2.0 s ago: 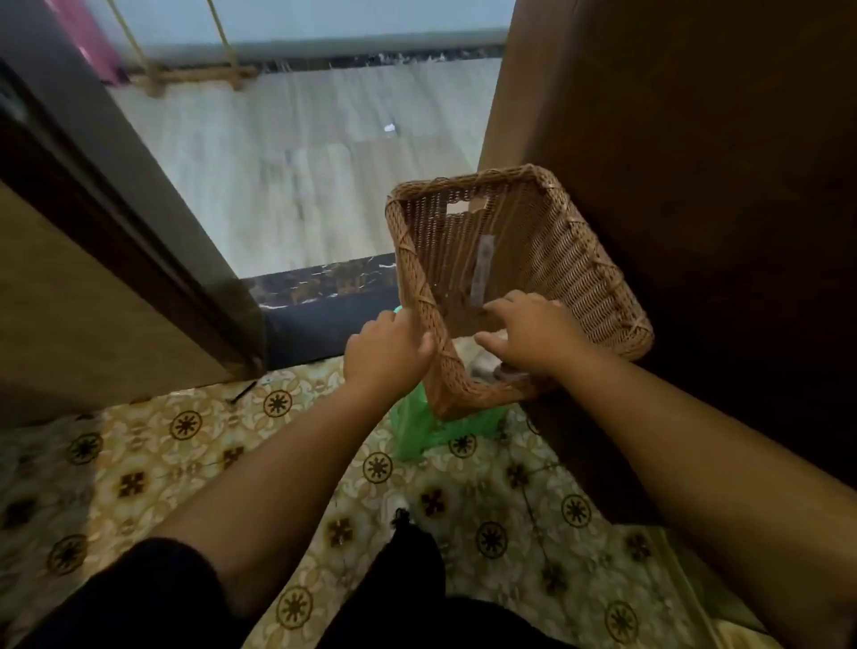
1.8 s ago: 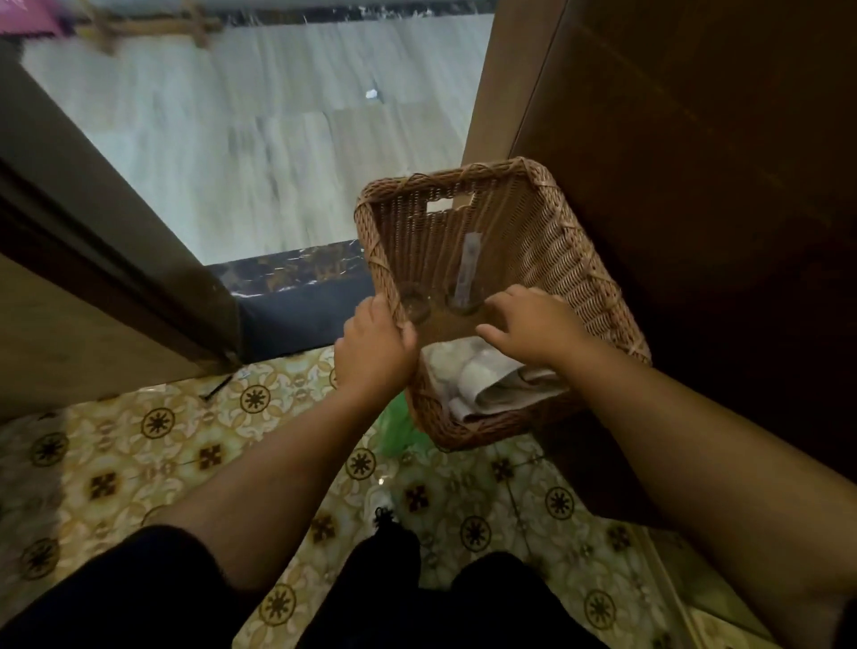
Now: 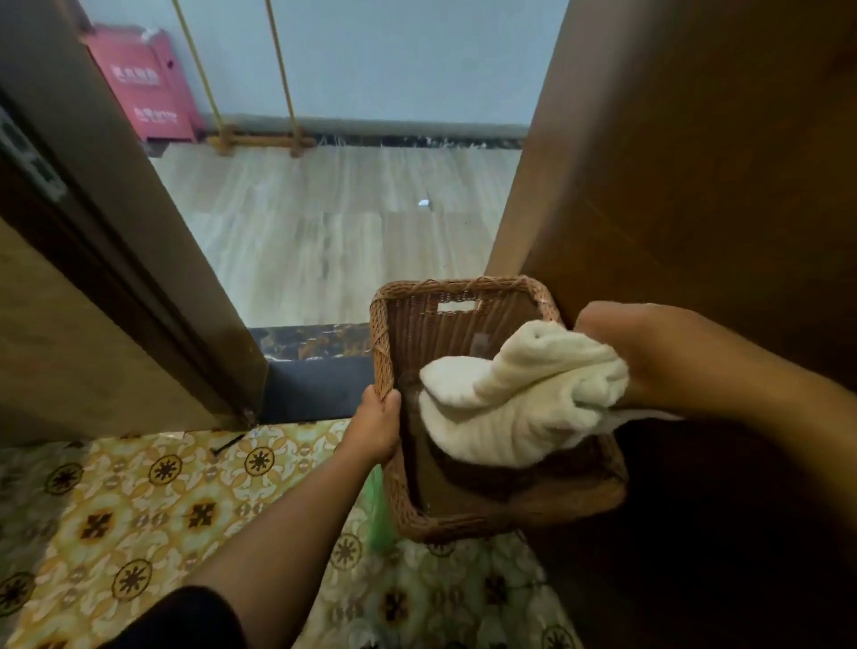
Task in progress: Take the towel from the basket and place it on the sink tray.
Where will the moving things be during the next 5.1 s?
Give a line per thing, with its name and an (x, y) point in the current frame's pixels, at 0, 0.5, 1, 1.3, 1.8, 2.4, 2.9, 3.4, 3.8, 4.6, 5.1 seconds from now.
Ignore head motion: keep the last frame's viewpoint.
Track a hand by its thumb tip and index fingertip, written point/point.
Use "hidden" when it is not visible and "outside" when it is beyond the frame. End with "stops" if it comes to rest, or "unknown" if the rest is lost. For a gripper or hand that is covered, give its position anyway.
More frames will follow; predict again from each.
white folded towel: (522, 395) (267, 502) outside outside outside outside outside outside outside outside outside

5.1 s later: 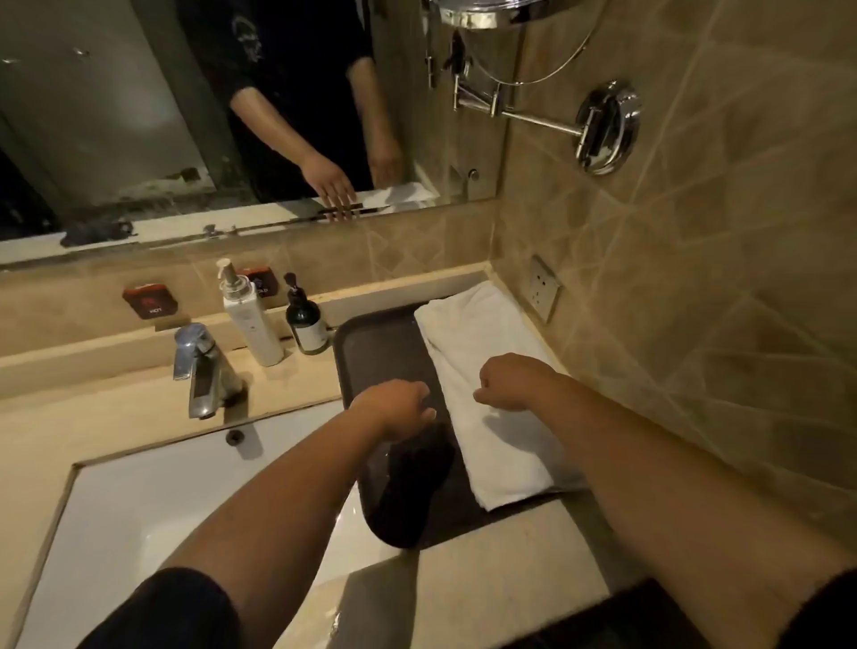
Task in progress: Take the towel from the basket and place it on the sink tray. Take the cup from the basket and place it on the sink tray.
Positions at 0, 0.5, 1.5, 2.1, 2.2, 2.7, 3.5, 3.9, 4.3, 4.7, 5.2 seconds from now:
left hand: (433, 411)/(422, 406) (459, 606)/(458, 552) unknown
right hand: (476, 390)/(491, 390) outside/(534, 604) unknown

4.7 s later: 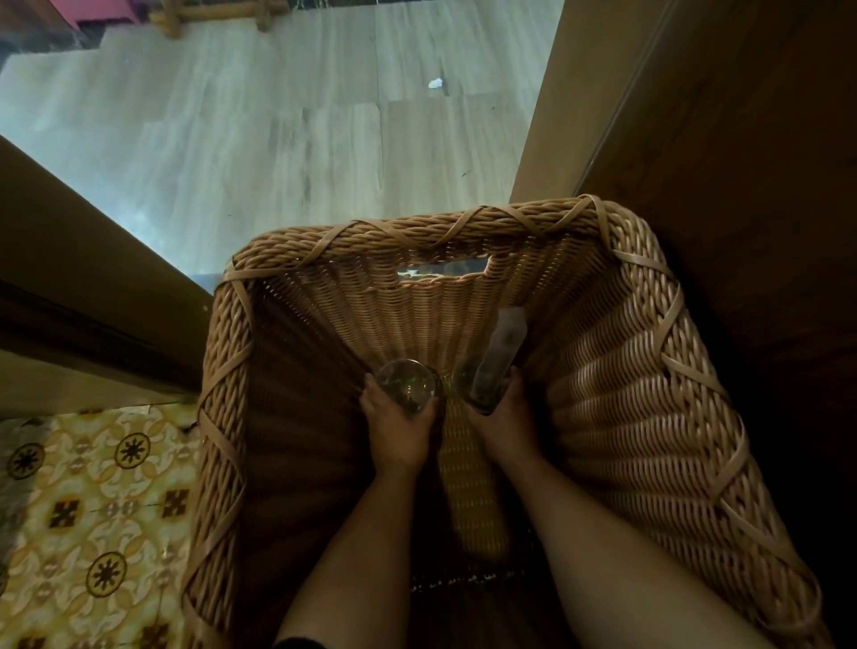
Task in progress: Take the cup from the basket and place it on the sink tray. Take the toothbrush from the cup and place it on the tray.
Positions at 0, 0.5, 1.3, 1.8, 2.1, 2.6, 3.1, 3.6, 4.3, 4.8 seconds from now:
clear plastic cup: (407, 388) (378, 431) outside hidden hidden hidden outside outside outside outside
clear plastic cup: (483, 383) (512, 397) outside hidden outside outside outside outside outside outside
toothbrush in white wrapper: (499, 353) (560, 315) outside hidden outside outside outside outside outside outside
left hand: (437, 397)/(366, 374) (446, 466)/(285, 366) outside unknown
right hand: (455, 401)/(502, 365) (485, 461)/(560, 339) outside unknown

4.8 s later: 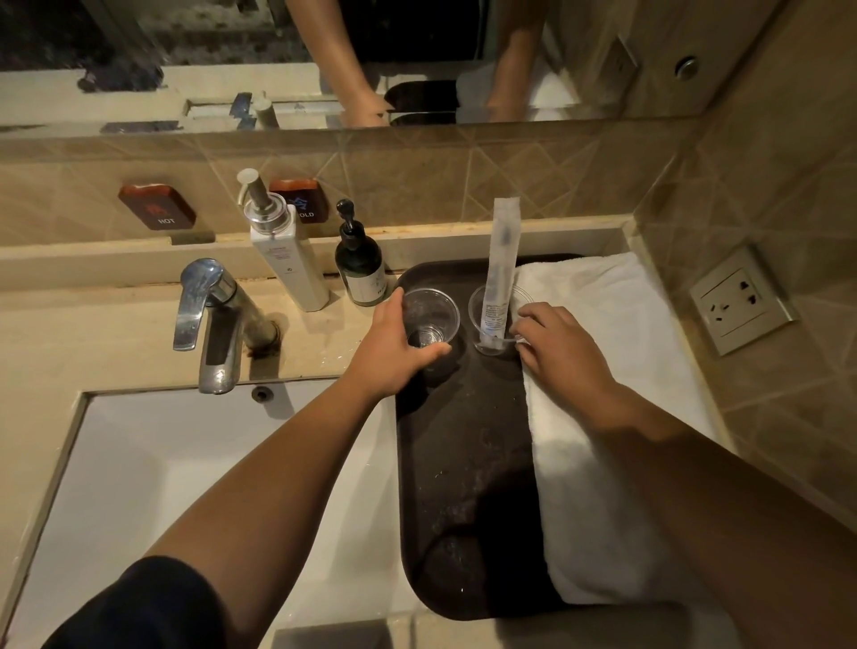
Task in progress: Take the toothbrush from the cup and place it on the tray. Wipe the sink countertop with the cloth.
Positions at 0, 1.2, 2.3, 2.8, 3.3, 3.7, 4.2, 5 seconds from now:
toothbrush in white wrapper: (499, 274) (501, 262) (471, 479) (472, 479) (472, 480) (470, 491) (459, 566) (459, 566)
left hand: (450, 343)/(402, 286) (450, 345)/(399, 284) (471, 502)/(462, 477) (473, 515)/(461, 467) (452, 531)/(459, 460) (427, 475)/(418, 465) (353, 490)/(338, 449) outside/(168, 646)
right hand: (518, 344)/(514, 328) (500, 254)/(496, 249) (469, 422)/(481, 445) (471, 419)/(486, 438) (471, 422)/(488, 429) (473, 433)/(482, 428) (398, 483)/(411, 420) (311, 640)/(328, 552)

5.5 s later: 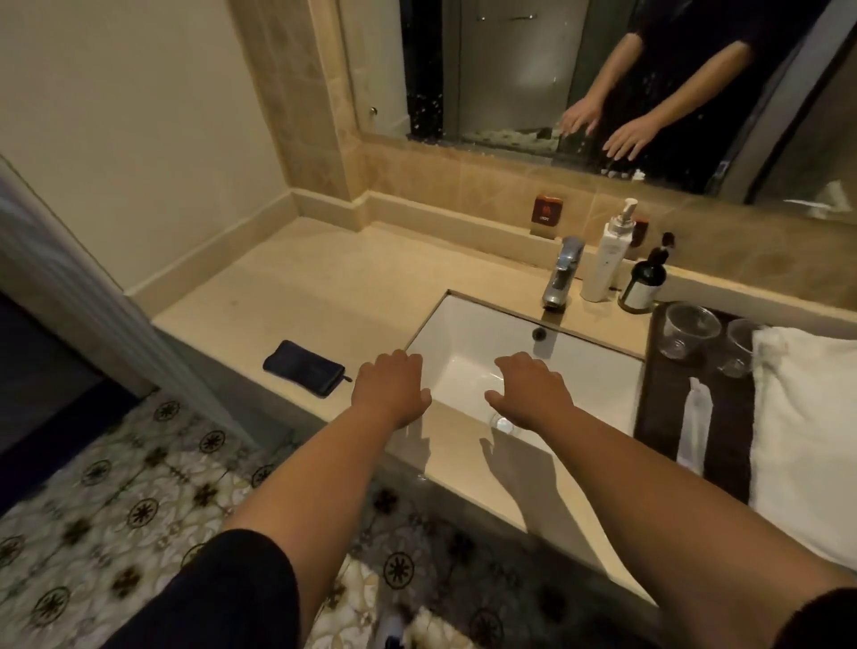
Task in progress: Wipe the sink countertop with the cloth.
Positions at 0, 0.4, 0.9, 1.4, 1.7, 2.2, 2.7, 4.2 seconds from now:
dark blue cloth: (304, 368) (304, 368) (300, 368) (307, 351) (381, 235) (346, 257) (212, 403) (282, 391)
left hand: (427, 384)/(413, 365) (281, 337)/(274, 323) (232, 305)/(222, 291) stops
right hand: (488, 390)/(499, 366) (344, 365)/(356, 341) (263, 387)/(282, 355) (299, 335)/(295, 322) (376, 229)/(371, 227) (335, 262)/(340, 253) (223, 390)/(214, 381) (269, 400)/(257, 379)

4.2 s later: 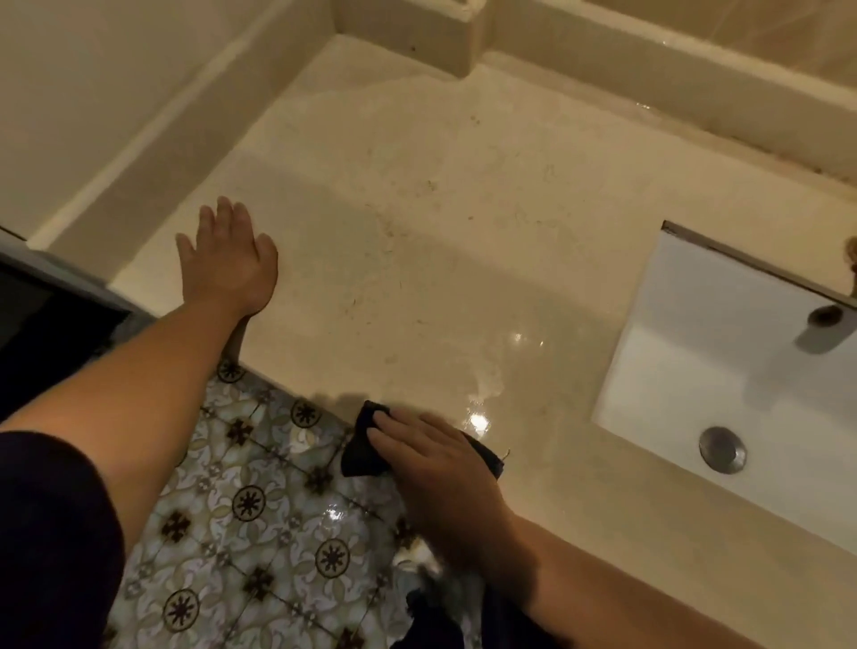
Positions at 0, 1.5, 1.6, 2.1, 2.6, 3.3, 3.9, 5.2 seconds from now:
dark blue cloth: (408, 446) (500, 426) (477, 453) (460, 420) (574, 125) (377, 422) (375, 492) (477, 469)
left hand: (260, 236)/(233, 207) (260, 237)/(232, 206) (260, 238)/(233, 207) (261, 238)/(234, 208) (261, 239)/(234, 206) (262, 239)/(234, 208) (311, 248)/(291, 214) (390, 426)/(411, 419)
right hand: (394, 475)/(364, 433) (490, 453)/(477, 414) (466, 480)/(451, 436) (480, 384)/(438, 380) (581, 118)/(585, 105) (372, 448)/(354, 410) (381, 446)/(330, 428) (553, 475)/(533, 461)

